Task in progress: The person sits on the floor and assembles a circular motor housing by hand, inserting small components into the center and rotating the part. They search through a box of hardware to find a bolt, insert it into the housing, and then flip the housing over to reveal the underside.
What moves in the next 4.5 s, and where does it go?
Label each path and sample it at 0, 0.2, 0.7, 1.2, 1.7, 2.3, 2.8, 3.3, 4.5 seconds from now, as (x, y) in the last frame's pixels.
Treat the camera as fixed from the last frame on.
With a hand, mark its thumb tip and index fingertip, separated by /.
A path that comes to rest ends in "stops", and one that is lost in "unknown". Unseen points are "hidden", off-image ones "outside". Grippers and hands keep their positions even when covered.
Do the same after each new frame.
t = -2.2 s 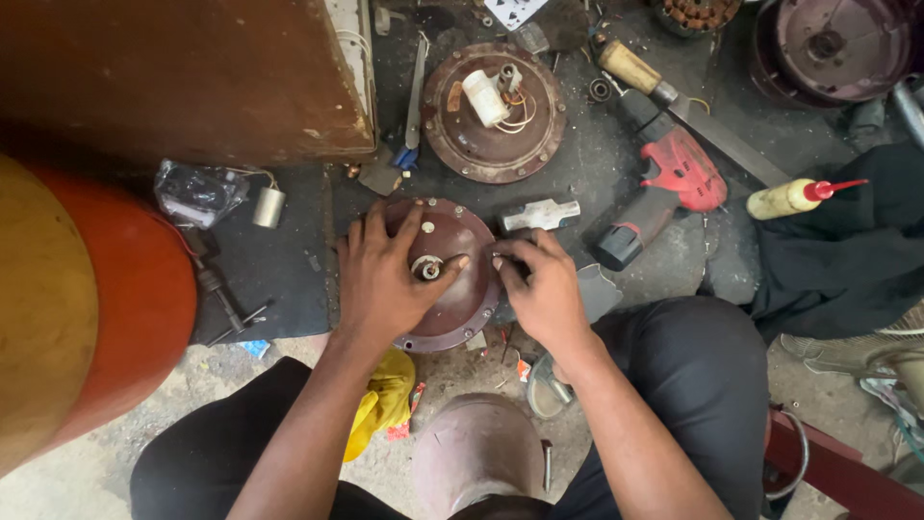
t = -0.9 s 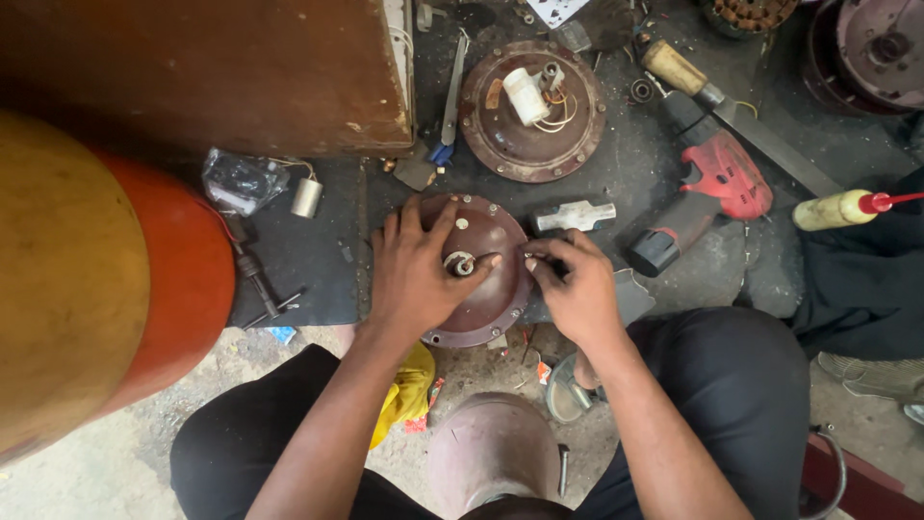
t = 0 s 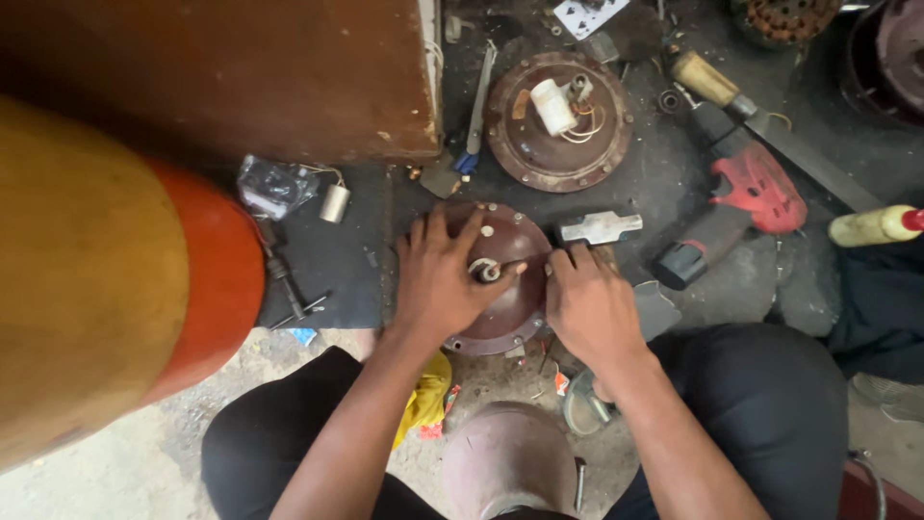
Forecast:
left hand: (519, 274)/(480, 209) (521, 275)/(483, 211) (523, 270)/(485, 206) (523, 272)/(487, 206) (522, 267)/(483, 209) (523, 279)/(488, 209) (495, 277)/(495, 250) (485, 280)/(483, 254) (471, 269)/(484, 238)
right hand: (555, 276)/(558, 270) (550, 262)/(566, 266) (550, 269)/(568, 260) (551, 258)/(571, 261) (556, 264)/(572, 261) (557, 257)/(574, 250) (551, 269)/(557, 256) (548, 275)/(551, 263) unknown

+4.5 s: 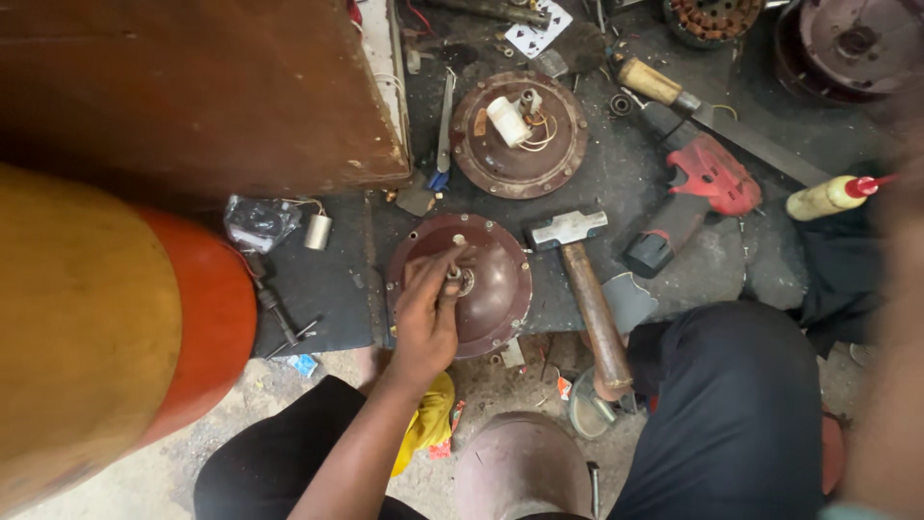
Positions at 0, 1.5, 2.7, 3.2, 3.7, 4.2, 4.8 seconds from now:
left hand: (455, 282)/(464, 250) (459, 295)/(473, 268) (494, 295)/(434, 225) (494, 292)/(433, 229) (466, 295)/(440, 225) stops

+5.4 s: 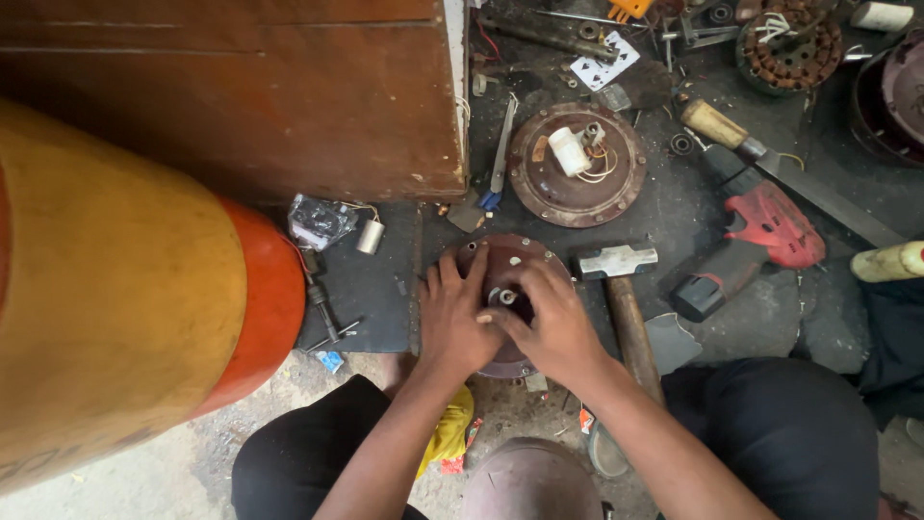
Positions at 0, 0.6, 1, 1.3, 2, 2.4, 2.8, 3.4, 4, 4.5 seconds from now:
left hand: (498, 313)/(480, 241) (522, 318)/(478, 244) (535, 310)/(482, 241) (531, 311)/(479, 241) (495, 312)/(504, 279) (496, 311)/(485, 293) (493, 310)/(502, 286) (486, 310)/(495, 294) (499, 318)/(494, 287) (507, 280)/(508, 295)
right hand: (496, 312)/(507, 279) (525, 291)/(536, 253) (874, 183)/(826, 151) outside/(915, 141) (620, 259)/(617, 244) (556, 325)/(559, 297) (559, 321)/(560, 297) (559, 323)/(560, 295) stops

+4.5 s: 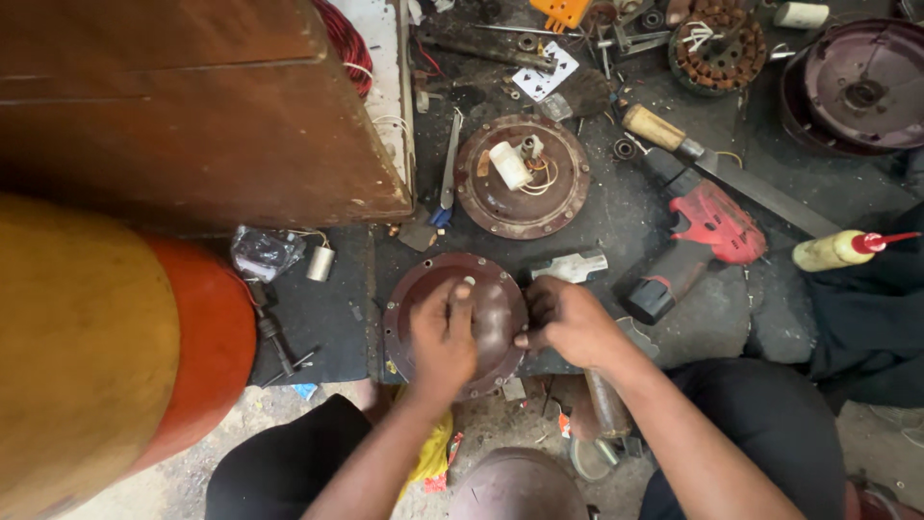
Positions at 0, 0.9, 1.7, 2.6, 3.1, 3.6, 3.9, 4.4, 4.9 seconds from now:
left hand: (468, 294)/(472, 309) (467, 332)/(460, 311) (493, 308)/(483, 311) (454, 333)/(469, 303) (461, 325)/(462, 302) (466, 329)/(465, 286) (495, 326)/(428, 257) (465, 330)/(436, 258) (460, 324)/(437, 256)
right hand: (524, 339)/(522, 309) (521, 330)/(518, 303) (521, 335)/(514, 282) (526, 322)/(517, 282) (528, 321)/(521, 279) (525, 318)/(518, 287) (524, 323)/(519, 286) (462, 340)/(448, 310) (446, 338)/(451, 306)

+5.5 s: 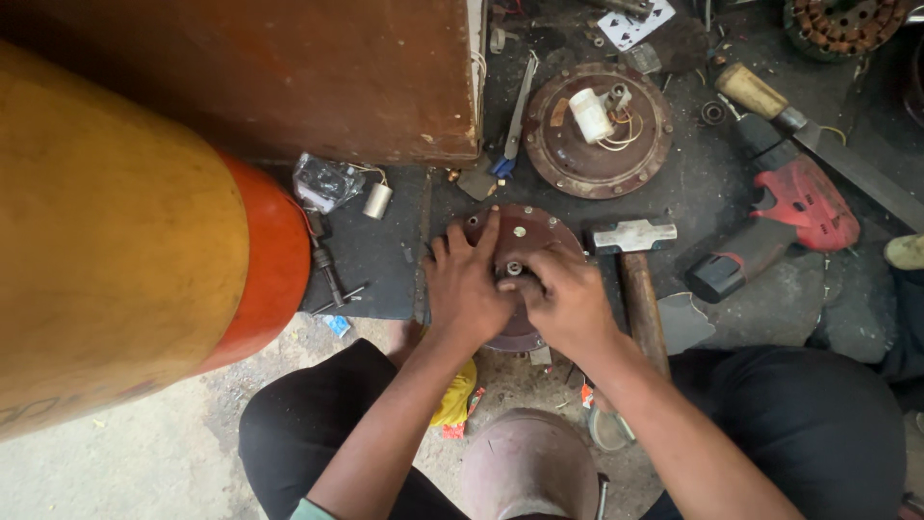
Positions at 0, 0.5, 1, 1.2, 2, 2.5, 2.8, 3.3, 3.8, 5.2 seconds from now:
left hand: (508, 287)/(491, 211) (508, 286)/(493, 210) (509, 283)/(492, 209) (523, 286)/(492, 208) (554, 275)/(493, 205) (554, 275)/(493, 205) (550, 280)/(501, 214) (519, 269)/(512, 259) (502, 269)/(499, 254) (501, 267)/(496, 254)
right hand: (509, 283)/(510, 255) (503, 281)/(507, 257) (500, 279)/(517, 249) (514, 302)/(534, 234) (573, 308)/(591, 275) (572, 307)/(588, 268) (572, 308)/(589, 267) (571, 309)/(585, 268) (564, 310)/(582, 273) (561, 311)/(578, 274)

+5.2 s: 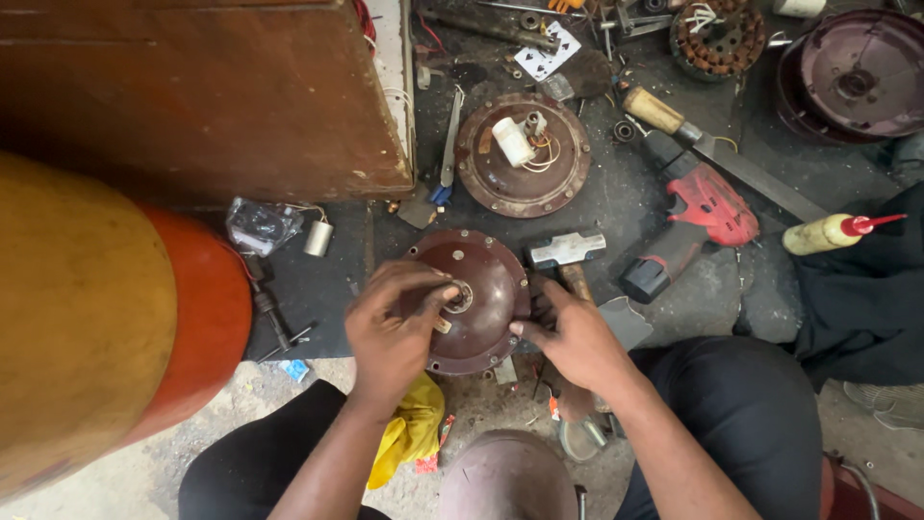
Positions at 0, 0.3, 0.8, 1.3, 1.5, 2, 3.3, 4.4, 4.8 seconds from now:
left hand: (449, 292)/(441, 279) (447, 289)/(437, 272) (451, 302)/(455, 279) (458, 314)/(468, 272) (460, 304)/(472, 278) (443, 304)/(459, 277) (474, 245)/(481, 248) (455, 306)/(459, 285) (469, 300)/(452, 284)
right hand: (515, 327)/(527, 289) (516, 327)/(529, 293) (517, 327)/(532, 283) (516, 329)/(527, 288) (514, 330)/(527, 287) (513, 328)/(527, 275) (506, 342)/(523, 278) (500, 354)/(510, 304) (510, 340)/(518, 286)

